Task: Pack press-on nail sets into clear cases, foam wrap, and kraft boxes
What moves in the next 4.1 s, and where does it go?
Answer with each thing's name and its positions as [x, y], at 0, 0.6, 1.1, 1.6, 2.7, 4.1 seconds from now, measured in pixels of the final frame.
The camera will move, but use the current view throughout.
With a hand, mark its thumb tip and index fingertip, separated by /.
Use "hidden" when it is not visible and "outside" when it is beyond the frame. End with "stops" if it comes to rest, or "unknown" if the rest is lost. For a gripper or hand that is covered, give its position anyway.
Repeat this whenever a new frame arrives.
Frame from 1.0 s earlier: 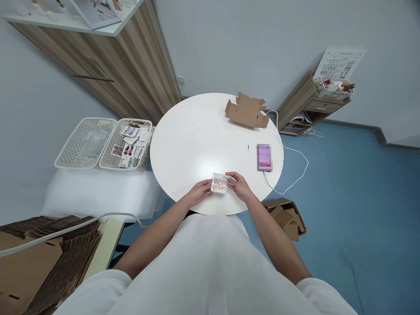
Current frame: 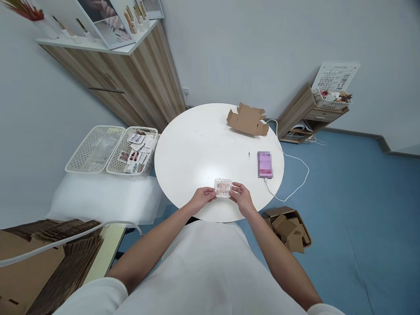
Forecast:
clear plastic case of press-on nails: [223, 188] [219, 185] [197, 180] [168, 165] [167, 160] [167, 160]
white foam wrap sheet: [105, 198] [105, 198] [105, 198] [105, 198] [105, 198] [94, 198]
left hand: [217, 193]/[216, 192] [212, 191]/[211, 185] [191, 188]/[190, 179] [165, 172]/[164, 165] [159, 204]/[155, 194] [124, 215]/[124, 209]
right hand: [230, 191]/[232, 185] [225, 189]/[229, 182] [203, 185]/[205, 177] [172, 170]/[176, 162] [172, 186]/[176, 173] [113, 192]/[116, 192]

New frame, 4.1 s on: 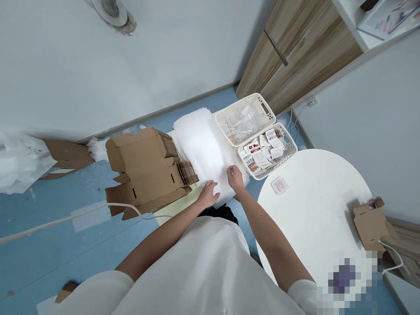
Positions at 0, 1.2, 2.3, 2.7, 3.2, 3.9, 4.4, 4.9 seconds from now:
clear plastic case of press-on nails: [280, 186] [280, 186] [280, 186] [280, 186] [280, 186] [294, 224] [295, 248] [295, 249]
white foam wrap sheet: [207, 153] [285, 218] [296, 226] [300, 219] [298, 222] stops
left hand: [219, 194]/[218, 184] [288, 244]/[277, 224] [272, 252]/[278, 238] [272, 241]/[277, 226] [271, 189]/[271, 177] [284, 223]/[286, 218] [285, 252]/[291, 246] [271, 266]/[277, 259]
right hand: [229, 170]/[228, 169] [312, 262]/[314, 252] [296, 255]/[302, 246] [301, 253]/[310, 247] [286, 207]/[290, 197] [294, 242]/[298, 233] [290, 267]/[297, 255] [283, 272]/[279, 267]

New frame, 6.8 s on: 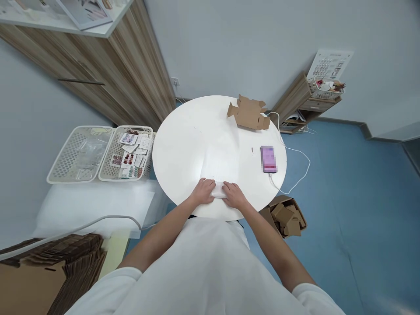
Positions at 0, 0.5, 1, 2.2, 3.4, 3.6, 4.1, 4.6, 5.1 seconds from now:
white foam wrap sheet: [220, 173] [218, 181] [217, 180] [217, 185] [215, 185] [214, 183] [214, 183] [214, 191] [213, 181]
left hand: [213, 198]/[216, 189] [213, 204]/[213, 200] [205, 188]/[204, 187] [209, 196]/[210, 192] [210, 200]/[211, 195] [206, 185]/[207, 184] [205, 195]/[209, 185] [204, 205]/[209, 196] [205, 179]/[205, 175]
right hand: [224, 200]/[221, 190] [223, 206]/[221, 201] [226, 188]/[225, 185] [220, 197]/[221, 196] [221, 202]/[221, 198] [224, 186]/[225, 185] [221, 198]/[221, 186] [220, 207]/[218, 199] [226, 179]/[226, 178]

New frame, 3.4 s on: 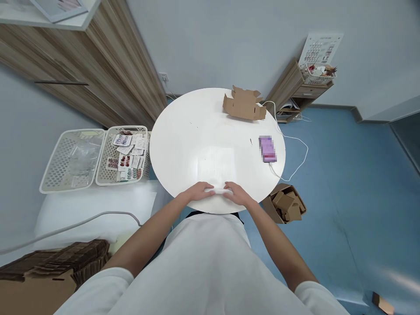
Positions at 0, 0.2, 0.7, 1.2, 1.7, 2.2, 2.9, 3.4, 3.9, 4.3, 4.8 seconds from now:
white foam wrap sheet: [217, 179] [216, 177] [215, 177] [215, 185] [213, 175] [214, 173] [210, 172] [208, 172] [207, 171] [213, 169] [213, 170]
left hand: [214, 193]/[214, 189] [208, 180]/[208, 178] [208, 189]/[211, 179] [208, 199]/[212, 190] [207, 174]/[205, 170] [213, 187]/[216, 177] [211, 190]/[216, 174] [208, 193]/[208, 179] unknown
right hand: [225, 194]/[224, 190] [226, 179]/[226, 178] [224, 191]/[223, 180] [224, 199]/[221, 192] [228, 172]/[227, 170] [227, 176]/[236, 170] [220, 172]/[217, 168] [218, 180]/[215, 170] [218, 183]/[214, 172] [217, 182]/[214, 173] [218, 175]/[216, 171]

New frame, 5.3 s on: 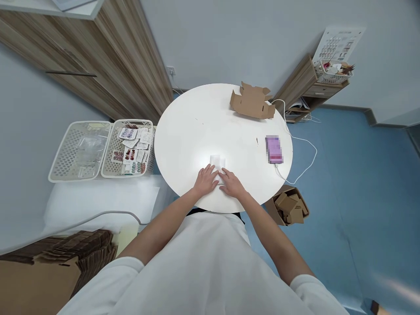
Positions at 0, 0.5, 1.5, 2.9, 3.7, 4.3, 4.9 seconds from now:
white foam wrap sheet: [217, 168] [215, 190] [217, 175] [204, 172] [171, 151] stops
left hand: [218, 182]/[220, 173] [212, 202]/[218, 191] [214, 181]/[211, 173] [196, 176]/[196, 174] [168, 168]/[167, 156] [170, 165]/[165, 154] [166, 190]/[162, 182]
right hand: [223, 185]/[219, 174] [220, 202]/[217, 195] [222, 185]/[219, 179] [209, 177]/[210, 174] [176, 159]/[176, 153] [174, 165]/[175, 154] [183, 178]/[181, 170]

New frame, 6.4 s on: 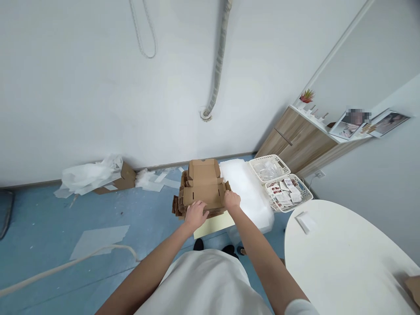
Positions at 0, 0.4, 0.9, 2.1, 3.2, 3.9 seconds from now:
flat kraft box blank: [205, 186] [206, 183] [205, 180] [205, 183] [220, 193] [271, 219]
left hand: [208, 212]/[208, 208] [208, 211]/[207, 204] [206, 206]/[208, 205] [207, 202]/[208, 204] [214, 217]/[216, 219] [251, 233]/[232, 204]
right hand: [226, 199]/[225, 197] [230, 192]/[228, 193] [224, 203]/[230, 193] [224, 204]/[227, 192] [239, 189]/[237, 187] [296, 235]/[293, 234]

